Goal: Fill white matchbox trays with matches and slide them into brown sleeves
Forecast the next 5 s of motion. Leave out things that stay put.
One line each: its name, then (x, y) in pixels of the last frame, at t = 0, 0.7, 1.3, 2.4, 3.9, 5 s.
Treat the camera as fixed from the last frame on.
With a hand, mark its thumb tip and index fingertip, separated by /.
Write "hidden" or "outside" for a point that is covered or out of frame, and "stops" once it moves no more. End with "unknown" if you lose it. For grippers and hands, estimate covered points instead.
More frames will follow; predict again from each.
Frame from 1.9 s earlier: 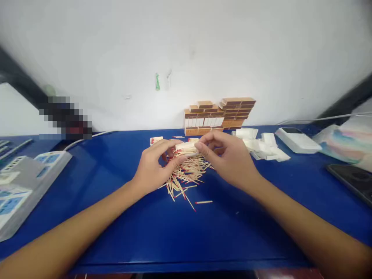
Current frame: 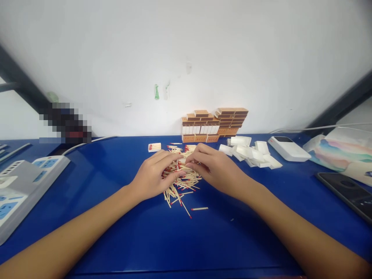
white matchbox tray with matches: (185, 160) (185, 161) (185, 162) (185, 164) (176, 149) (181, 158)
left hand: (184, 172)/(186, 156) (185, 172)/(186, 157) (185, 174)/(187, 158) (186, 175)/(187, 159) (175, 158)/(173, 146) (181, 167)/(180, 153)
right hand: (191, 162)/(188, 166) (193, 161)/(191, 166) (194, 159)/(193, 162) (192, 163)/(193, 168) (198, 156)/(199, 160) (192, 182)/(197, 182)

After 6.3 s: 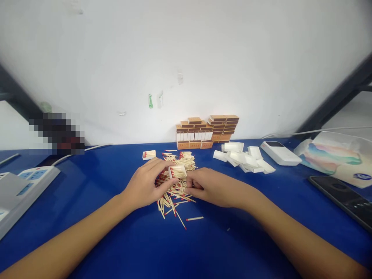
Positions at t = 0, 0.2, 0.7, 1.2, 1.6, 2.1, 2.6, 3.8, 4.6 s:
white matchbox tray with matches: (177, 171) (175, 168) (172, 162) (171, 161) (175, 166) (178, 167) (180, 173) (179, 178) (178, 166)
red-tipped matchstick: hidden (187, 185) (194, 170) (196, 162) (190, 163) (184, 168) (182, 173) hidden hidden
left hand: (176, 179)/(175, 165) (175, 175)/(173, 161) (173, 170)/(170, 159) (172, 168)/(169, 157) (175, 171)/(173, 160) (178, 177)/(176, 161) (181, 184)/(181, 166) (183, 189)/(183, 173) (178, 177)/(176, 162)
right hand: (188, 190)/(194, 192) (189, 187)/(196, 190) (199, 170)/(206, 174) (199, 164)/(207, 167) (193, 164)/(198, 168) (189, 168)/(194, 172) (188, 175)/(194, 178) (183, 183)/(186, 189) (186, 171)/(189, 173)

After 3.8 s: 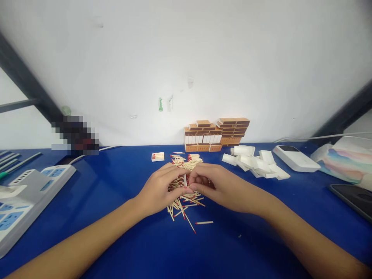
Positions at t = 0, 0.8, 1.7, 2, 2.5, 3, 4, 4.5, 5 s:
white matchbox tray with matches: (188, 180) (187, 167) (187, 168) stops
left hand: (193, 190)/(192, 174) (187, 178)/(185, 163) (187, 180)/(186, 165) (187, 179)/(186, 164) (187, 181)/(187, 166) (186, 179)/(185, 164) stops
right hand: (193, 185)/(196, 191) (195, 173)/(198, 175) (191, 169)/(192, 172) (193, 171)/(193, 174) (196, 167)/(197, 173) (197, 167)/(196, 171) (193, 170)/(188, 164) stops

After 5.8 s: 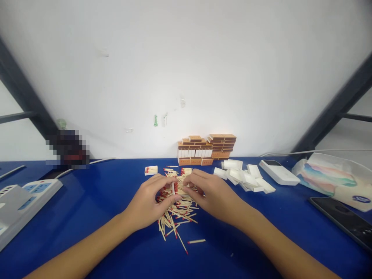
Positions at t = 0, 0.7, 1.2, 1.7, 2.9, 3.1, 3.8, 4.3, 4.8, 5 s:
left hand: (179, 198)/(179, 182) (179, 197)/(179, 182) (178, 198)/(179, 182) (178, 198)/(179, 183) (175, 190)/(174, 178) (173, 187)/(172, 176) (173, 188)/(173, 177) (175, 188)/(174, 177) stops

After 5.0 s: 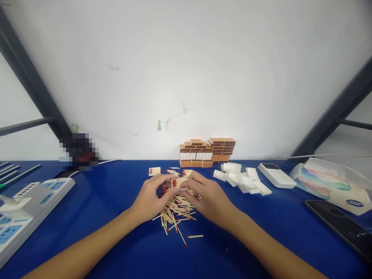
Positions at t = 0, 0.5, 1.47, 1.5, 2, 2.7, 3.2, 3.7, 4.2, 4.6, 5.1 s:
white matchbox tray with matches: (180, 183) (179, 182) (180, 183) (180, 183) (180, 185) (177, 180) (178, 181) (179, 180) (166, 167) (156, 161) (175, 177)
left hand: (177, 188)/(178, 177) (177, 189)/(178, 178) (178, 191)/(179, 179) (178, 191)/(179, 179) (179, 191)/(178, 180) (176, 187)/(175, 175) (177, 186)/(175, 175) (178, 188)/(177, 175) (164, 172)/(162, 163) (156, 164)/(154, 158) (174, 183)/(173, 172)
right hand: (184, 189)/(181, 190) (183, 191)/(181, 191) (183, 192)/(180, 192) (183, 192)/(180, 192) (184, 192)/(178, 191) (190, 188)/(180, 185) (198, 183)/(186, 183) (218, 175)/(216, 173) (214, 172)/(214, 173) (202, 175)/(202, 179) (186, 184)/(184, 178)

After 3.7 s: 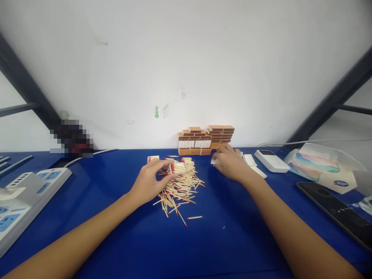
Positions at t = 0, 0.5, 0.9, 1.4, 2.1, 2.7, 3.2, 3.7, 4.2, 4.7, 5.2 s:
white matchbox tray with matches: (178, 167) (165, 156) (154, 149) (174, 165) (173, 165) (173, 165) (182, 171) (181, 170) (181, 170) (181, 171) (178, 164)
left hand: (178, 175)/(176, 163) (163, 160)/(160, 152) (154, 153)/(151, 147) (173, 171)/(172, 160) (172, 169)/(171, 159) (171, 169)/(170, 160) (180, 180)/(179, 165) (180, 179)/(179, 164) (181, 180)/(180, 165) (181, 179)/(179, 165) (175, 171)/(174, 160)
right hand: (216, 163)/(214, 161) (212, 159)/(213, 161) (201, 163)/(201, 166) (185, 172)/(183, 166) (180, 169)/(184, 171) (190, 164)/(190, 168) (186, 167)/(183, 170) (186, 171)/(184, 173) (187, 169)/(182, 170) (187, 168)/(182, 169) (188, 168)/(187, 169)

